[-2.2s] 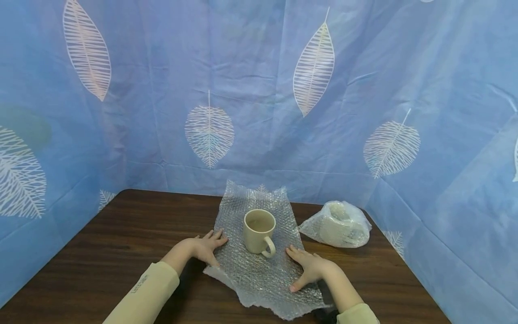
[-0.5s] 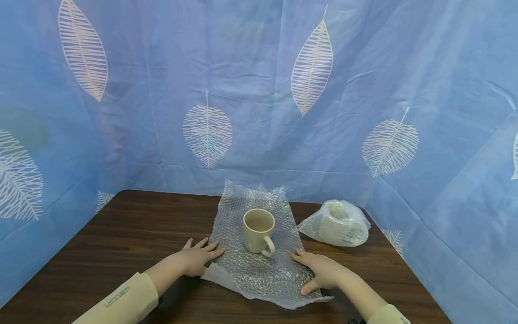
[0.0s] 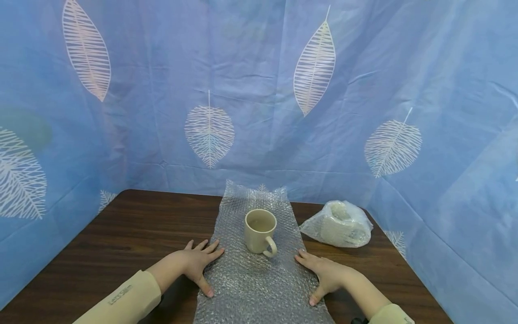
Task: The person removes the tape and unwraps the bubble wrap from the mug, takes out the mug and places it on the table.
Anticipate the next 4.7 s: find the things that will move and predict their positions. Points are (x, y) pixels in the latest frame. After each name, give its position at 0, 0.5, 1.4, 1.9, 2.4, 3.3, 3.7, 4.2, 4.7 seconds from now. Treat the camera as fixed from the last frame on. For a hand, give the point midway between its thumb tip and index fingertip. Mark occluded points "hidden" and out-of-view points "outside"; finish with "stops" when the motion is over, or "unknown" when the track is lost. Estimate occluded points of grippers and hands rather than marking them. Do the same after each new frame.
left hand: (226, 270) (225, 271) (238, 239) (247, 225) (255, 228) (261, 227) stops

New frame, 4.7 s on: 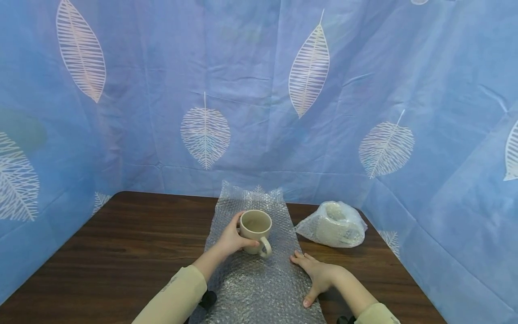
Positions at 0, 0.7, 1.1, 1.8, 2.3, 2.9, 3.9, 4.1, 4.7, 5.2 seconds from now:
beige ceramic mug: (256, 232) (255, 225) (244, 218) (225, 216) (210, 213) (193, 212) (179, 216) stops
left hand: (259, 226) (257, 218) (247, 211) (228, 210) (213, 208) (195, 206) (182, 209) (182, 210) (180, 211) (179, 212)

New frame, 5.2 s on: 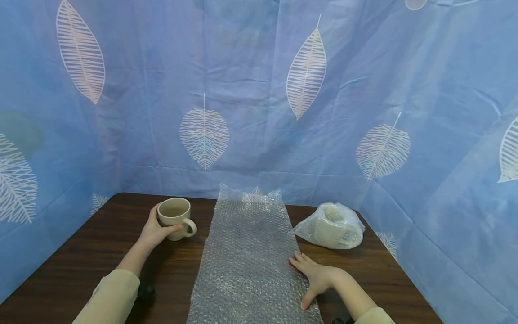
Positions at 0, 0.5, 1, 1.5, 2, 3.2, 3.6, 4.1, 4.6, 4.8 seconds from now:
left hand: (177, 214) (175, 215) (173, 216) (178, 205) (196, 192) (259, 198) (275, 205) (296, 213) (306, 220) (310, 223)
right hand: (301, 278) (302, 276) (301, 272) (310, 255) (322, 243) (366, 224) (373, 227) (378, 230) (375, 231) (372, 231)

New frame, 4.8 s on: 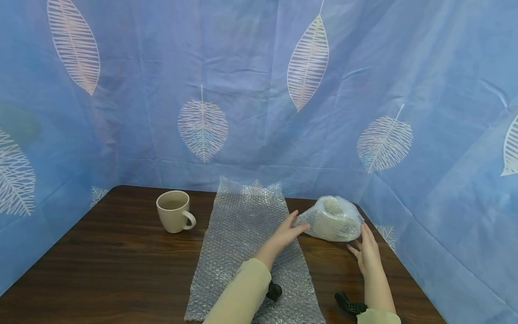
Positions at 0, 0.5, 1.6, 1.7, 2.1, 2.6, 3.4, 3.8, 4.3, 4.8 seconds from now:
bubble-wrapped mug: (333, 220) (333, 220) (335, 222) (335, 222) (335, 222) (336, 217) (330, 209) (318, 205) (304, 203) (285, 202)
left hand: (309, 217) (312, 220) (321, 224) (321, 224) (323, 224) (329, 221) (320, 214) (308, 205) (291, 202) (275, 199)
right hand: (371, 225) (369, 226) (363, 225) (362, 224) (362, 224) (366, 219) (360, 209) (348, 207) (334, 207) (316, 205)

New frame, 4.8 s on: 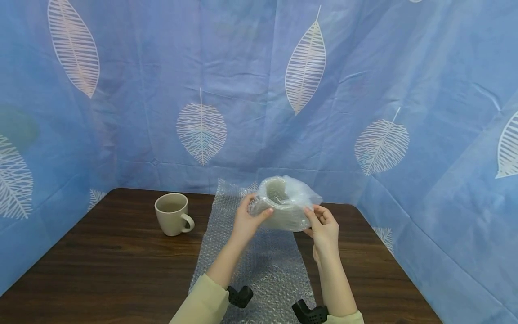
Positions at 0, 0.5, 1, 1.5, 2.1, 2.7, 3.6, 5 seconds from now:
bubble-wrapped mug: (283, 204) (264, 207) (258, 213) (255, 218) (254, 223) (254, 226) stops
left hand: (273, 201) (254, 204) (248, 208) (246, 213) (244, 217) (244, 219) (242, 211) (247, 214)
right hand: (314, 206) (294, 210) (286, 215) (282, 220) (280, 224) (280, 228) (284, 219) (264, 224)

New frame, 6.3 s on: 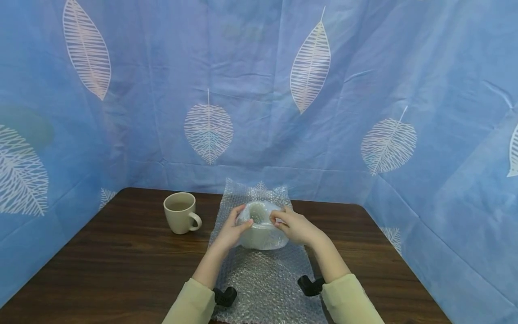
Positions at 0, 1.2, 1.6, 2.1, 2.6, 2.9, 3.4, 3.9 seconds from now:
left hand: (254, 212) (253, 213) (253, 213) (254, 211) (254, 206) (253, 204) (249, 202) (234, 201)
right hand: (281, 224) (291, 215) (280, 221) stops

